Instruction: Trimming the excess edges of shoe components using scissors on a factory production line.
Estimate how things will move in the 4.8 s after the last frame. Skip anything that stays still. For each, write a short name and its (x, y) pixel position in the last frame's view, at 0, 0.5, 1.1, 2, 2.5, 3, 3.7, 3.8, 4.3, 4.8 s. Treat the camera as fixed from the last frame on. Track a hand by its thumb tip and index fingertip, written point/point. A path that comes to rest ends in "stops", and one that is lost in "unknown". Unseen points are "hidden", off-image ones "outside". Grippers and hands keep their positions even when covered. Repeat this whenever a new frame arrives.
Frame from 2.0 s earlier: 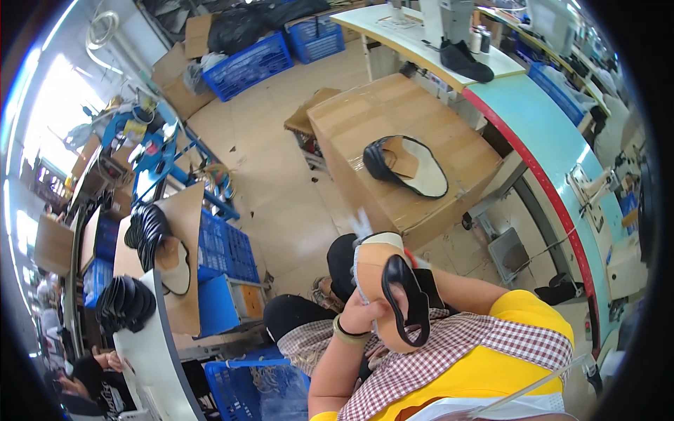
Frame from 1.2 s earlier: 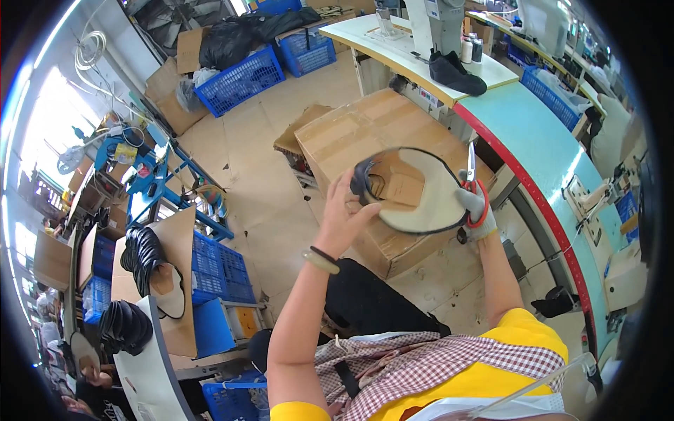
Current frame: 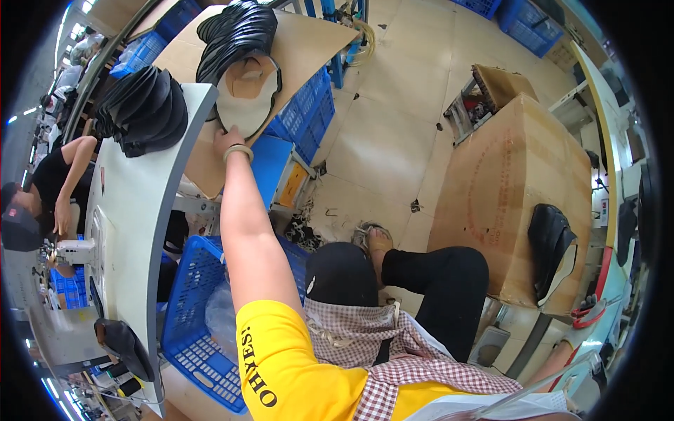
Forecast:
red-handled scissors: (593, 309) (580, 313) (561, 296) (538, 303) (495, 285) (487, 284) (497, 247) (498, 249) (492, 297) (458, 339)
black shoe upper with cream and tan lining: (247, 95) (242, 115) (255, 96) (284, 93) (460, 345) (454, 317) (460, 307) (467, 309) (449, 327) (460, 330)
left hand: (236, 131)/(224, 133) (217, 131)/(213, 131) (246, 95)/(237, 94) (254, 64)/(264, 46) (470, 264)/(473, 256) (391, 258)/(404, 255) (396, 287)/(394, 283) (412, 307)/(410, 299) (412, 305)/(396, 305) (411, 288)/(395, 287)
right hand: (603, 300)/(595, 295) (580, 305)/(593, 289) (555, 296)/(566, 274) (527, 302)/(541, 273) (475, 291)/(493, 251) (473, 285)/(489, 258) (486, 251)/(501, 235) (485, 251)/(501, 234) (484, 305)/(491, 275) (454, 357)/(452, 320)

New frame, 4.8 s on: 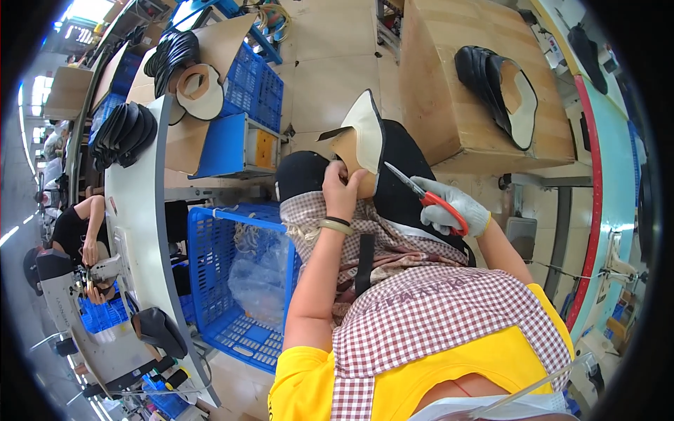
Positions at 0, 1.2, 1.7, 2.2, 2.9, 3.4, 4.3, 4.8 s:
red-handled scissors: (428, 199) (417, 195) (412, 189) (408, 193) (396, 197) (389, 195) (390, 182) (411, 208)
black shoe upper with cream and tan lining: (359, 144) (358, 140) (360, 138) (363, 139) (360, 141) (360, 143) (362, 143) (375, 157)
left hand: (361, 168)/(347, 173) (369, 178)/(368, 171) (369, 179)/(367, 173) (369, 171)/(364, 178) (361, 175)/(365, 184) (357, 183)/(357, 189) (372, 213)/(366, 220) (372, 224)/(364, 226)
right hand: (428, 215)/(417, 184) (419, 191)/(404, 187) (409, 188)/(398, 181) (402, 195)/(394, 182) (402, 194)/(385, 186) (391, 198)/(377, 185) (399, 177)/(383, 170) (414, 210)/(405, 197)

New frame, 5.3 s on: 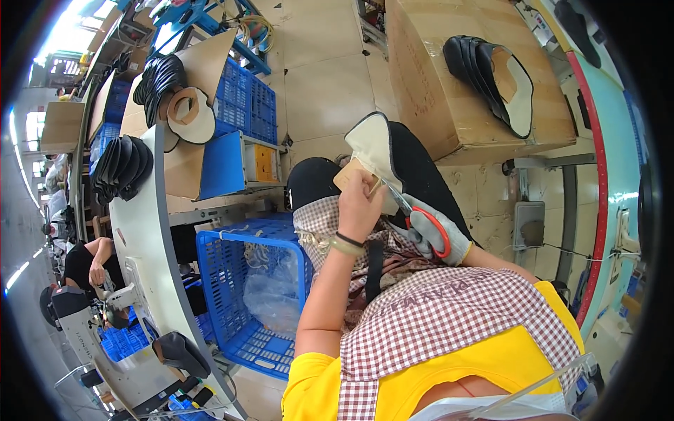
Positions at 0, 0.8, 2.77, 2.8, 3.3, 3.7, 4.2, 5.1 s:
red-handled scissors: (412, 212) (412, 204) (424, 195) (427, 195) (431, 196) (427, 199) (428, 199) (439, 197)
black shoe upper with cream and tan lining: (371, 161) (373, 160) (394, 160) (396, 161) (401, 171) (402, 170) (402, 169) (405, 182)
left hand: (378, 193)/(367, 197) (385, 186)/(382, 186) (372, 157)/(357, 144) (377, 162)/(362, 146) (376, 173)/(373, 166) (379, 171)/(375, 173) (380, 171)/(378, 174) (383, 182)/(381, 182)
right hand: (413, 216)/(403, 201) (411, 207)/(404, 192) (430, 179)/(418, 201) (434, 185)/(419, 205) (437, 192)/(424, 187) (432, 191)/(417, 197) (433, 187)/(420, 192) (443, 192)/(428, 190)

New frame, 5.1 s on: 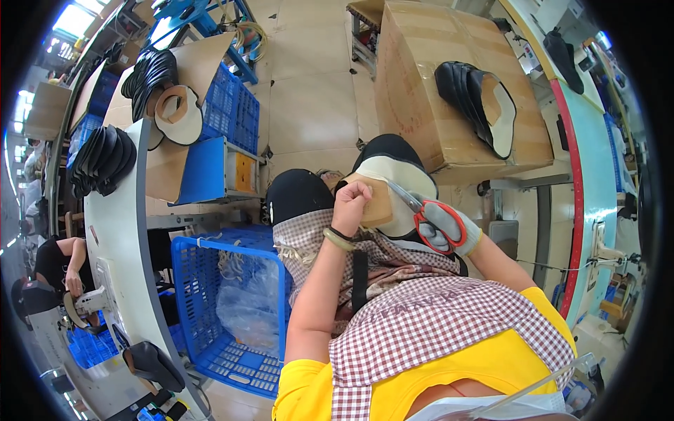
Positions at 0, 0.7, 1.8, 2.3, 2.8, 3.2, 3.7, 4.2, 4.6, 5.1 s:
red-handled scissors: (424, 210) (416, 220) (410, 206) (394, 203) (391, 200) (389, 201) (353, 212) (375, 217) (380, 209) (400, 222)
black shoe upper with cream and tan lining: (390, 196) (382, 196) (380, 193) (375, 191) (373, 192) (374, 190) (322, 173) (335, 178) (346, 177) (362, 185)
left hand: (368, 195)/(367, 196) (378, 189)/(373, 193) (379, 204)/(375, 205) (374, 216)/(375, 216) (340, 179)/(334, 184) (346, 180)/(346, 186) (318, 205)/(321, 207) (349, 215)/(350, 216) (374, 237)/(375, 239) (352, 185)/(366, 174)
right hand: (429, 205)/(413, 205) (414, 222)/(401, 207) (413, 203)/(405, 213) (400, 196)/(386, 201) (392, 198)/(381, 193) (391, 197)/(379, 192) (366, 210)/(345, 202) (385, 217)/(362, 209) (392, 199)/(370, 198) (413, 219)/(388, 211)

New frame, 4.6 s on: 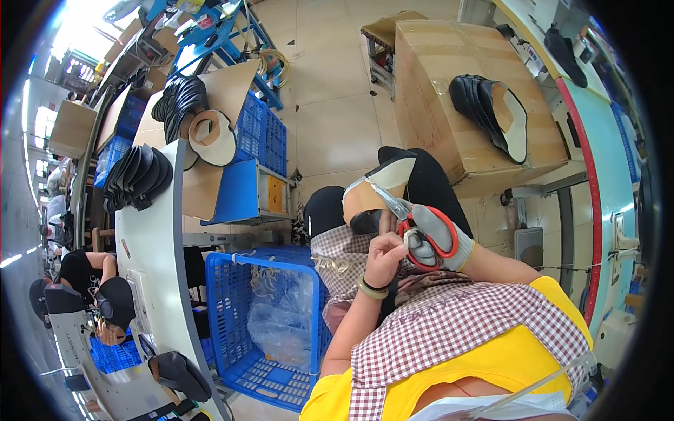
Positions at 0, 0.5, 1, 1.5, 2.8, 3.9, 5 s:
red-handled scissors: (408, 218) (426, 229) (427, 235) (428, 230) (457, 143) (528, 156) (525, 158)
black shoe upper with cream and tan lining: (375, 191) (391, 198) (388, 195) (390, 195) (406, 173) (483, 157) (504, 118)
left hand: (403, 244)/(404, 247) (380, 198)/(393, 188) (373, 204)/(386, 192) (375, 210)/(386, 196) (356, 206)/(380, 209) (442, 192)/(443, 181) (407, 116)/(399, 101)
right hand: (418, 208)/(398, 209) (438, 224)/(415, 220) (440, 230)/(415, 226) (440, 225)/(414, 220) (446, 169)/(432, 122) (510, 157)/(519, 136) (522, 148)/(524, 148)

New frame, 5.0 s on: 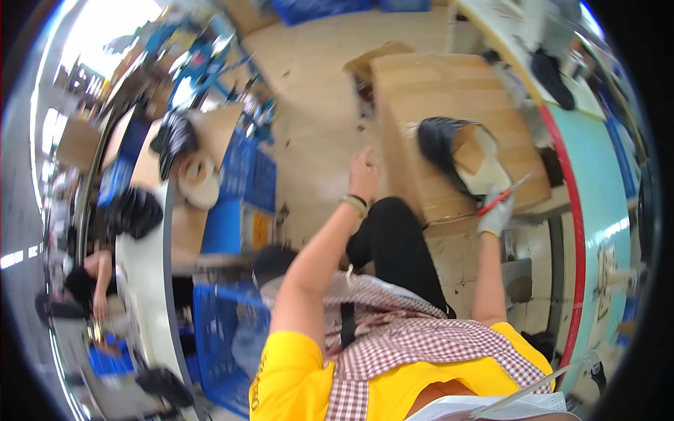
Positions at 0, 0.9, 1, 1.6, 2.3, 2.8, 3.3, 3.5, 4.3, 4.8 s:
red-handled scissors: (500, 197) (525, 182) (484, 181) (392, 203) (421, 183) (396, 184) (400, 253) (399, 272) (389, 278) (380, 272)
black shoe upper with cream and tan lining: (198, 179) (198, 183) (201, 177) (348, 236) (368, 221) (359, 221) (339, 236) (332, 239) (336, 236) (335, 233)
left hand: (373, 164)/(366, 149) (205, 198)/(201, 199) (209, 192)/(207, 189) (289, 217)/(287, 207) (328, 241)/(334, 253) (362, 263)/(355, 260) (346, 255)/(339, 269) (340, 254)/(340, 265) (341, 260)/(340, 254) (337, 263)/(337, 260)
right hand: (497, 187)/(500, 187) (511, 168)/(524, 153) (468, 168)/(478, 145) (373, 215)/(378, 186) (399, 188)/(408, 167) (380, 192)/(394, 172) (389, 267)/(391, 233) (395, 286)/(390, 251) (393, 277)/(377, 268) (378, 268)/(366, 264)

